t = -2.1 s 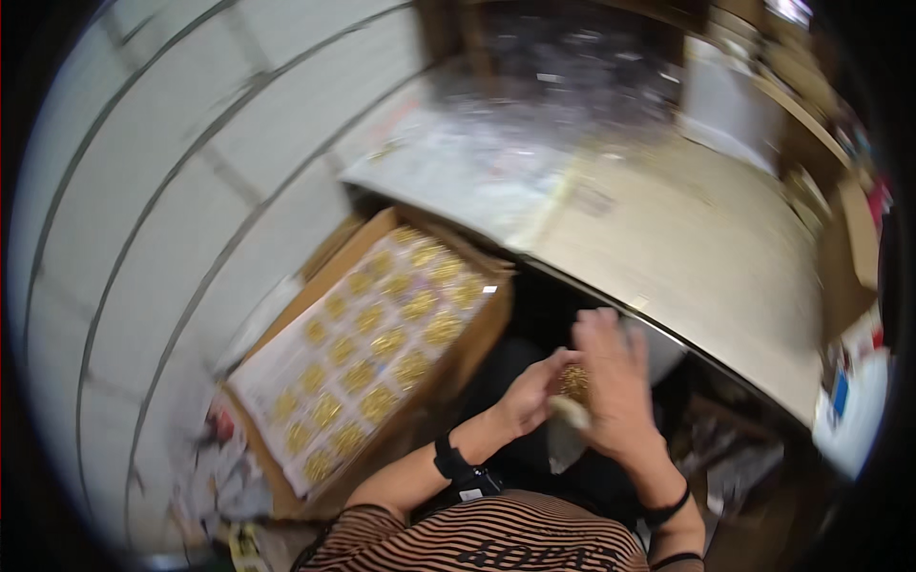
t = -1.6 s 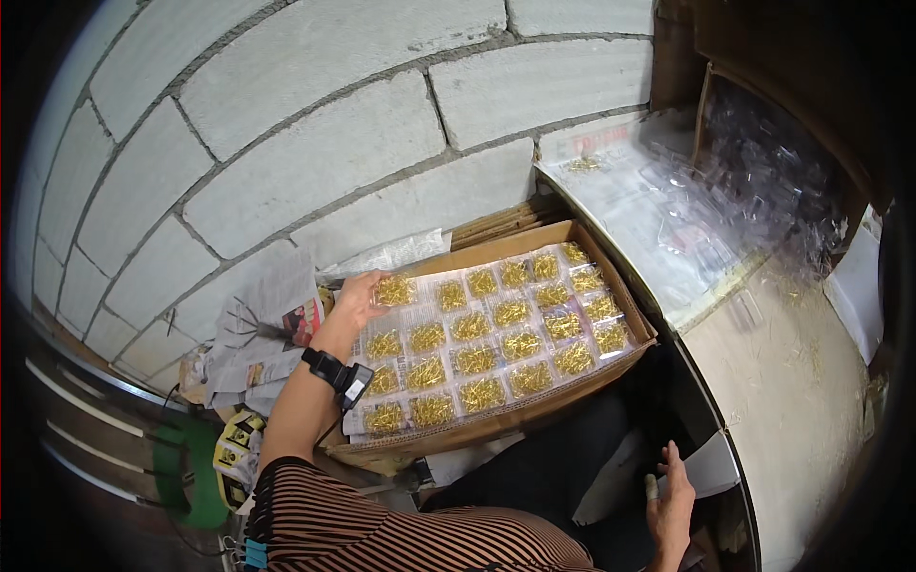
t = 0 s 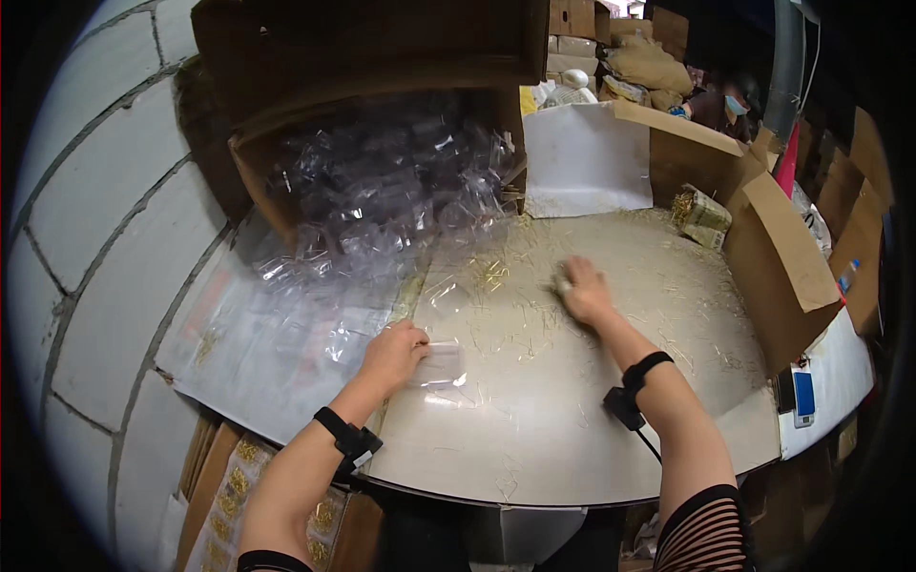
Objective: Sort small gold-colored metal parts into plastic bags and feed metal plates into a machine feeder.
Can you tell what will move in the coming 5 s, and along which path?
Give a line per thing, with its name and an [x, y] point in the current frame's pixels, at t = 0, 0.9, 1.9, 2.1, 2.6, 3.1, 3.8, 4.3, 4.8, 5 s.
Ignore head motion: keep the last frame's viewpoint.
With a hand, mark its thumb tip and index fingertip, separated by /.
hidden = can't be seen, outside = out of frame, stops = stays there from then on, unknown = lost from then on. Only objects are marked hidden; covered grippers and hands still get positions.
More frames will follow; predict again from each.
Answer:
clear plastic tray: [439, 365] [450, 421] [428, 393] [451, 468] outside outside [518, 558] [513, 559] stops
clear plastic tray: [439, 365] [450, 419] [430, 399] stops
pile of small gold pins: hidden [589, 419] [589, 419] [589, 419] [578, 404] [569, 426] outside [513, 560] [510, 557] [506, 556]
left hand: [425, 352]/[422, 340] [427, 404]/[431, 400] [416, 374]/[406, 348] [443, 437]/[453, 417] outside outside [498, 530]/[532, 538] [498, 533]/[523, 539] [498, 529]/[515, 537] [501, 529]/[514, 539]
right hand: [564, 279]/[577, 258] [467, 400]/[462, 389] [439, 371]/[438, 365] [483, 448]/[489, 445] [586, 409]/[597, 371] [573, 415]/[579, 382] [559, 529]/[553, 506] [563, 562]/[549, 552] [485, 367]/[492, 331] [479, 332]/[477, 302]

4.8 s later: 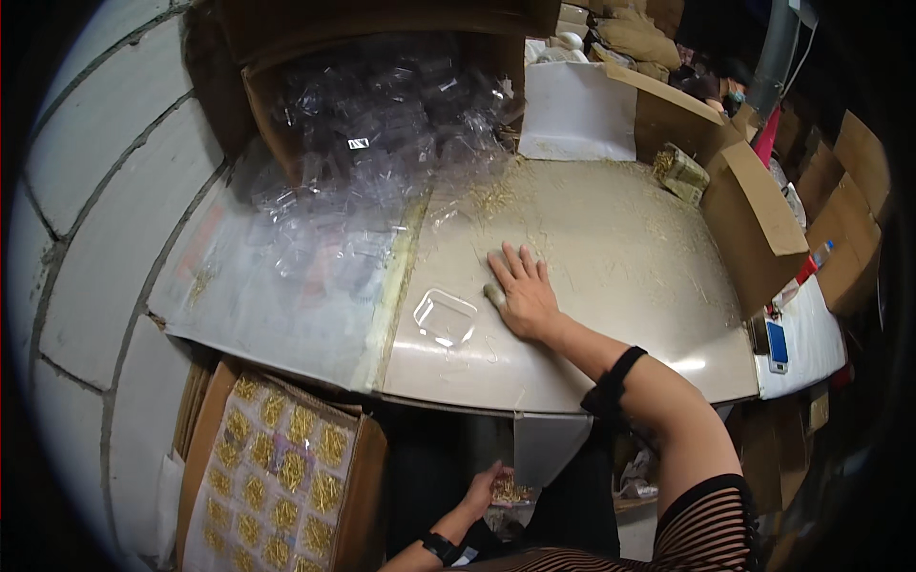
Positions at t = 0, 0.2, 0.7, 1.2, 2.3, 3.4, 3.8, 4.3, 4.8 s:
clear plastic tray: [512, 492] [507, 490] [512, 491] [509, 492] [505, 501] [521, 505] [533, 508] [524, 499] [529, 499]
pile of small gold pins: [511, 492] [507, 490] [512, 492] [510, 492] [505, 502] [522, 507] [536, 510] [526, 502] [531, 501]
left hand: [497, 463]/[513, 472] [500, 463]/[512, 474] [508, 467]/[516, 471] [498, 468]/[511, 470] [494, 473]/[516, 481] [512, 474]/[534, 479] [512, 473]/[540, 481] [506, 471]/[533, 473] [507, 472]/[532, 476]
right hand: [487, 291]/[491, 258] [478, 259]/[474, 232] [552, 341]/[556, 307] [553, 330]/[561, 296] [578, 509]/[569, 499] [550, 515]/[541, 509] [560, 477]/[557, 465] [541, 486]/[541, 483] [544, 476]/[539, 469]

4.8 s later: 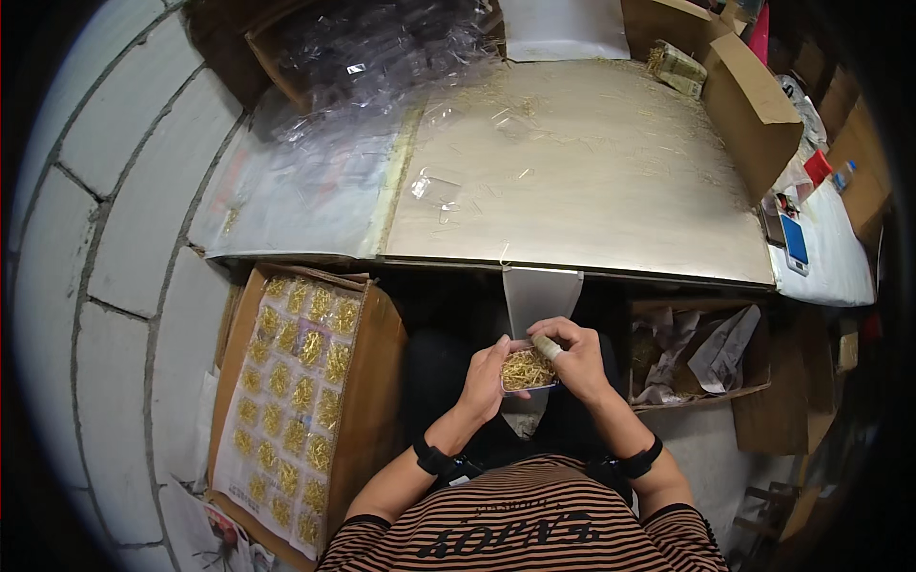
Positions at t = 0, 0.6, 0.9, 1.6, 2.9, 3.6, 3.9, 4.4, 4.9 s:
clear plastic tray: [527, 369] [526, 364] [527, 365] [511, 359] [492, 361] [494, 350] [414, 348] [232, 469] [251, 464]
pile of small gold pins: [527, 369] [525, 364] [525, 365] [511, 359] [489, 361] [494, 350] [413, 349] [232, 469] [251, 464]
left hand: [504, 338]/[531, 348] [508, 344]/[526, 342] [510, 345]/[527, 344] [489, 333]/[513, 336] [477, 333]/[501, 328] [450, 326]/[486, 325] [360, 342]/[383, 338] [215, 467]/[218, 460] [232, 479]/[234, 477]
right hand: [539, 342]/[534, 335] [551, 337]/[545, 337] [545, 345]/[543, 343] [531, 372]/[535, 327] [500, 391]/[492, 347] [581, 356]/[577, 331] [581, 357]/[567, 337] [532, 378]/[522, 369] [529, 382]/[521, 371]

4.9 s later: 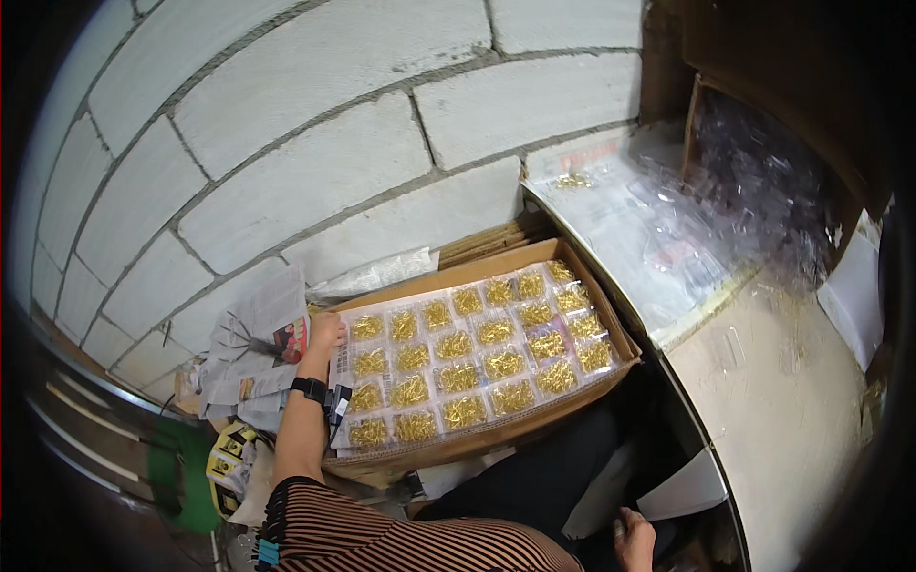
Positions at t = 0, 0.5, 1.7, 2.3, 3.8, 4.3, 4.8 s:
clear plastic tray: [365, 327] [365, 326] [358, 333] [354, 331] [331, 343] hidden hidden
pile of small gold pins: [365, 327] [365, 326] [358, 333] [354, 331] [331, 343] hidden hidden
left hand: [336, 318]/[339, 318] [352, 323]/[351, 327] [342, 339]/[337, 324] [336, 335]/[337, 332] [315, 337]/[312, 332] [517, 287]/[516, 293] [717, 340]/[711, 321]
right hand: [621, 520]/[624, 508] [614, 518]/[618, 506] [610, 524]/[615, 510] [611, 525]/[615, 511] [609, 526]/[614, 511] [667, 520]/[684, 497] unknown

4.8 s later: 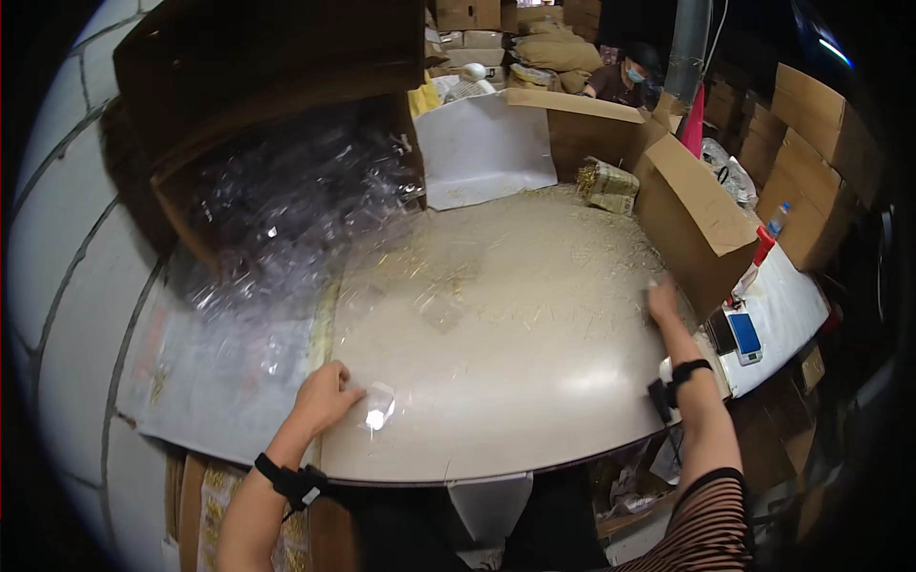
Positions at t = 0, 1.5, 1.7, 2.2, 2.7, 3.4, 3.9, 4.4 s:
clear plastic tray: [372, 405] [496, 537] [491, 539] [479, 545] [479, 536] stops
left hand: [361, 385]/[344, 372] [469, 517]/[497, 517] [465, 517]/[490, 519] [464, 527]/[478, 527] [463, 517]/[478, 519] [469, 517]/[479, 521] [473, 530]/[477, 525] [467, 523]/[478, 522]
right hand: [648, 279]/[662, 269] [494, 489]/[486, 462] [532, 528]/[510, 515] [527, 507]/[516, 493] [374, 427]/[369, 392] [472, 356]/[472, 325] [490, 417]/[489, 383] [499, 436]/[498, 400]

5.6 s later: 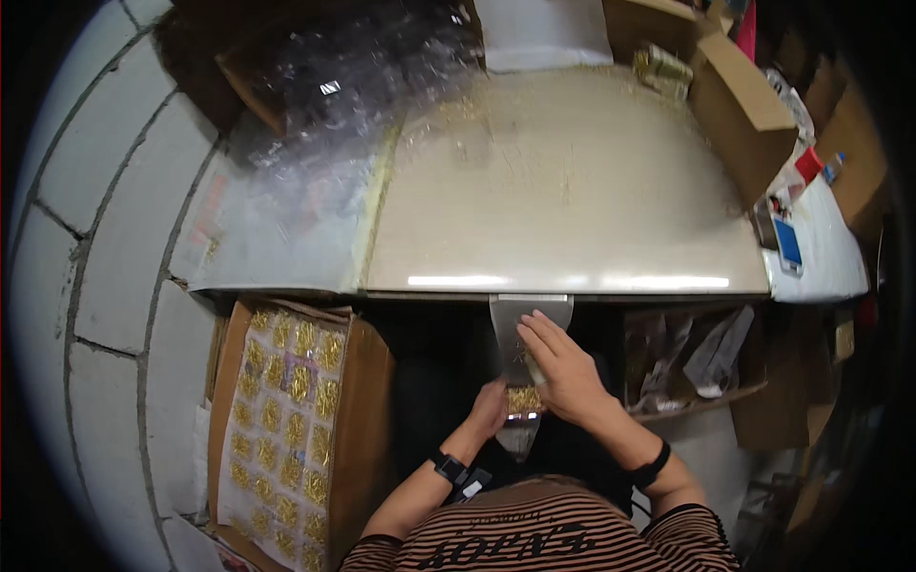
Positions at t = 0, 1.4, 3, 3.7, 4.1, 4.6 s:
clear plastic tray: [524, 402] [475, 409] [508, 421] [510, 389] [516, 380] [511, 391]
left hand: [511, 372]/[528, 374] [472, 434]/[473, 390] [501, 391]/[514, 398] [490, 368]/[510, 366] [492, 366]/[514, 360] [485, 370]/[510, 365]
right hand: [537, 359]/[526, 325] [574, 183]/[588, 162] [543, 401]/[537, 387] [531, 402]/[534, 380] [522, 421]/[509, 409] [540, 390]/[540, 375]

